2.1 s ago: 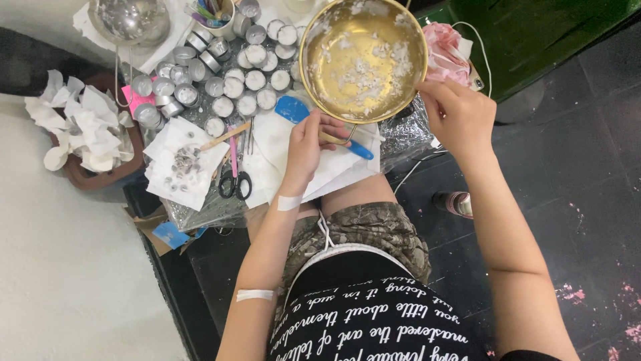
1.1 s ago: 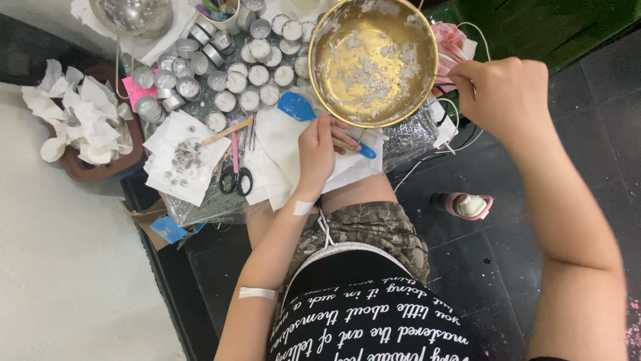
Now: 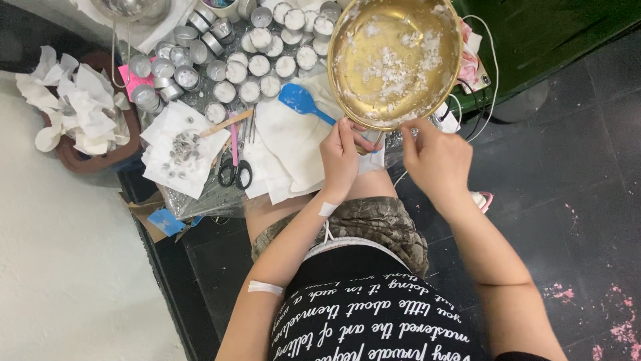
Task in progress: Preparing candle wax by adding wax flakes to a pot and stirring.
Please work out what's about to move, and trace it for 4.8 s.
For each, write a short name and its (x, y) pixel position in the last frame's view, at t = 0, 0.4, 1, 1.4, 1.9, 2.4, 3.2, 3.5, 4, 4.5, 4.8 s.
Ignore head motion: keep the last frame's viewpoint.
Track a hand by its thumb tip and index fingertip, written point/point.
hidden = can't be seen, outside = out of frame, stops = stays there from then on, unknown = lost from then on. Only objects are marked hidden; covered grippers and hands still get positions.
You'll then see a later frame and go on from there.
gold two-handled pot: (395, 62) (384, 53) stops
thin metal tool with pink tip: hidden hidden (406, 81) (413, 76) (406, 68) (399, 59) (301, 117) (301, 133) (306, 133) (311, 134) (314, 134)
left hand: (345, 120)/(362, 131) (321, 92)/(340, 109) (389, 104)/(381, 64) (406, 76)/(409, 59) (368, 78)/(377, 66) (379, 49)/(386, 44) (297, 109)/(294, 110) (303, 153)/(293, 154) (438, 60)/(435, 6) (376, 75)/(386, 41) (255, 76)/(251, 44)
right hand: (404, 129)/(406, 128) (439, 94)/(435, 88) (418, 95)/(404, 80) (424, 87)/(408, 90) (414, 74)/(411, 87) (414, 75)/(413, 67) (424, 70)/(429, 66) (424, 65)/(421, 13) (521, 39)/(436, 5) (560, 134)/(494, 49) (448, 46)/outside

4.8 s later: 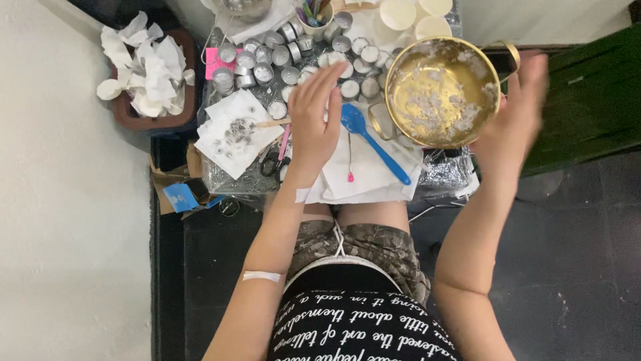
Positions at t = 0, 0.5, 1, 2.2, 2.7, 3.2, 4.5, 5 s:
gold two-handled pot: (443, 92) (443, 92) (443, 92) (443, 92) (443, 92) (443, 92) (454, 100) (477, 124)
left hand: (338, 91)/(343, 66) (382, 111)/(374, 83) (429, 226)/(449, 174) (340, 198)/(337, 174) (335, 194)/(334, 175) (336, 193)/(336, 174) (334, 199)/(334, 179) (264, 103)/(269, 98)
right hand: (502, 111)/(515, 66) (498, 116)/(543, 86) (457, 163)/(414, 121) (454, 156)/(470, 152) (453, 154)/(467, 151) (457, 153)/(462, 154) (537, 87)/(528, 94) (510, 143)/(519, 133)

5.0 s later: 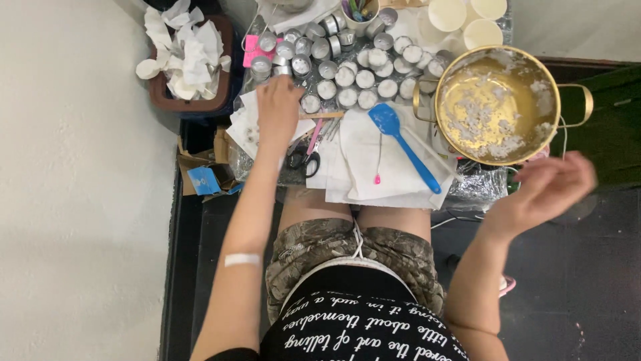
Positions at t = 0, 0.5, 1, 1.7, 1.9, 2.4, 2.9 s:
left hand: (293, 94)/(298, 88) (299, 89)/(308, 80) (390, 212)/(405, 183) (405, 151)/(408, 107) (509, 188)/(525, 125) (430, 155)/(466, 137) (400, 137)/(419, 118)
right hand: (553, 164)/(565, 155) (399, 180)/(393, 165) (391, 177)/(352, 169) (588, 177)/(527, 123) (614, 176)/(560, 117) (630, 172)/(618, 138) outside

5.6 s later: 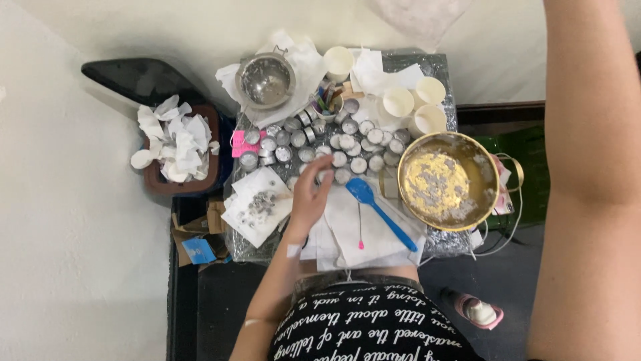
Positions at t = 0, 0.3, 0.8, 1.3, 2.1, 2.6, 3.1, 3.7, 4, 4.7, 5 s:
clear zip bag of wax flakes: (421, 15) (388, 94) (411, 166) (428, 175) (442, 181) (422, 159) (360, 148) (359, 145) (374, 148) (416, 173) (414, 173)
left hand: (333, 173)/(335, 163) (334, 147)/(341, 131) (325, 172)/(335, 159) (360, 170)/(364, 158) (382, 164)/(380, 153) (357, 150)/(370, 147) (300, 152)/(315, 145) (297, 154)/(312, 145) (313, 157)/(325, 149) (357, 160)/(358, 150) (361, 160)/(360, 146)
right hand: outside/(451, 0) (469, 55)/(449, 59) (450, 194)/(416, 184) (404, 202)/(394, 134) (419, 196)/(404, 164) (472, 179)/(464, 169) (473, 178)/(468, 159) (480, 177)/(468, 155) (471, 159)/(459, 145) (401, 210)/(382, 157) (393, 201)/(384, 152)

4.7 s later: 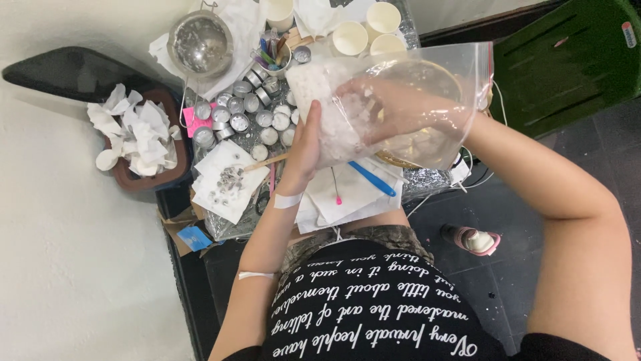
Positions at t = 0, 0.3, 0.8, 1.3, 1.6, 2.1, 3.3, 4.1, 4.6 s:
clear zip bag of wax flakes: (381, 107) (378, 108) (389, 121) (382, 96) (352, 91) (310, 90) (337, 88) (352, 100) (335, 91)
left hand: (313, 105)/(319, 97) (317, 104)/(318, 92) (325, 106)/(329, 97) (314, 101)/(325, 94) (289, 98)/(303, 96) (249, 104)/(268, 95) (276, 98)/(285, 93) (299, 91)/(301, 80) (273, 92)/(288, 83)
right hand: (366, 148)/(337, 95) (357, 140)/(336, 88) (363, 142)/(353, 112) (389, 89)/(380, 78) (431, 81)/(422, 69) (420, 103)/(414, 90) (415, 99)/(411, 79) (384, 134)/(386, 115) (430, 137)/(424, 120)

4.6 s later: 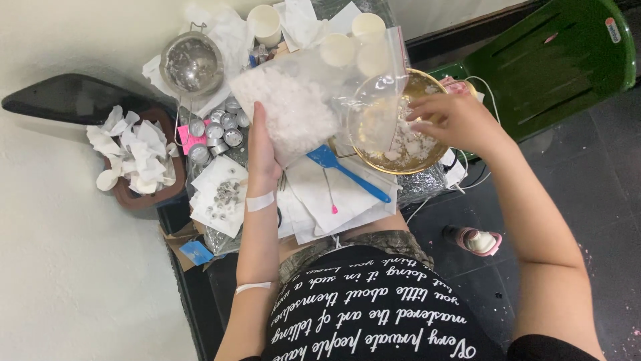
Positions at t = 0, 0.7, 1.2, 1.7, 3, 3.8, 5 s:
clear zip bag of wax flakes: (319, 98) (300, 92) (293, 88) (282, 115) (272, 189) (278, 194) hidden
left hand: (257, 105)/(272, 95) (266, 121)/(295, 111) (254, 125)/(275, 104) (256, 167)/(269, 151) (235, 161)/(235, 158) (252, 167)/(251, 159) (225, 179)/(223, 169)
right hand: (416, 135)/(408, 119) (408, 123)/(412, 111) (386, 126)/(398, 113) (325, 84)/(328, 84) (241, 171)/(245, 162) (269, 173)/(275, 160) unknown

